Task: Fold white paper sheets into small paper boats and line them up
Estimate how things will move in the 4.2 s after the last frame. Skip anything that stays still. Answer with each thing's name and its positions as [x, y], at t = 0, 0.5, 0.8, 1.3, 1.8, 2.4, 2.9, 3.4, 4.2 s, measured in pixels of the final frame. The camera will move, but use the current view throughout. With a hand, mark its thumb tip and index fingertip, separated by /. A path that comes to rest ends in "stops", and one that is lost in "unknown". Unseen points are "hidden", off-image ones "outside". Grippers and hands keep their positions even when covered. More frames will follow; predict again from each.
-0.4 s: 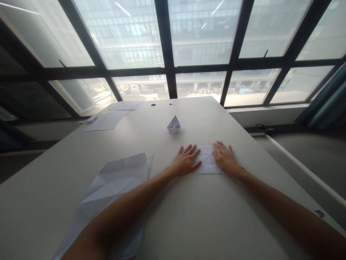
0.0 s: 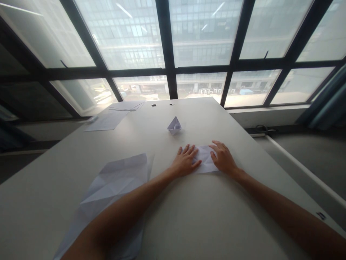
left hand: [201, 162]/[199, 150] [198, 158]/[199, 153] [196, 157]/[198, 157] [196, 158]/[196, 147] [195, 158]/[198, 149] [189, 151]/[191, 140] [190, 150]/[195, 146] [199, 161]/[203, 150] [200, 164]/[202, 150]
right hand: [212, 151]/[209, 145] [211, 154]/[207, 146] [211, 152]/[210, 152] [209, 156]/[207, 148] [212, 152]/[216, 141] [212, 147]/[214, 137] [216, 156]/[208, 156] [207, 159]/[201, 149] [208, 156]/[206, 146]

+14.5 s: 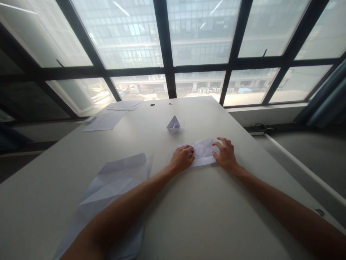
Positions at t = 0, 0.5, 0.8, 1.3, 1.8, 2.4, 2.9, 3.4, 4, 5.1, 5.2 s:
white paper sheet being folded: [203, 153] [201, 158] [201, 158] [201, 158] [201, 158] [201, 158] [202, 158] [200, 159] stops
left hand: [193, 154]/[195, 155] [199, 163]/[201, 151] [201, 161]/[201, 151] [202, 164]/[202, 151] [198, 159]/[200, 151] [198, 160]/[201, 151] [198, 160]/[201, 151] [198, 160]/[197, 142] [196, 157]/[200, 151] [200, 162]/[206, 154] [200, 162]/[206, 154]
right hand: [215, 151]/[212, 145] [207, 156]/[203, 155] [208, 154]/[203, 153] [207, 155]/[204, 150] [208, 154]/[206, 149] [213, 150]/[211, 145] [213, 148]/[209, 141] [208, 153]/[202, 148] [205, 160]/[200, 159] [206, 157]/[206, 159] [208, 154]/[206, 155]

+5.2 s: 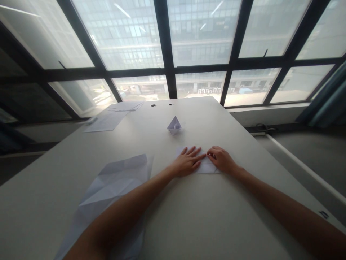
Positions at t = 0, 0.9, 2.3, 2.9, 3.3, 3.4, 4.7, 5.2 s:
right hand: [209, 155]/[207, 156] [209, 156]/[203, 150] [207, 158]/[202, 149] [209, 159]/[202, 150] [206, 163]/[201, 162] [205, 162]/[201, 162] [208, 155]/[206, 147] [209, 156]/[204, 150]

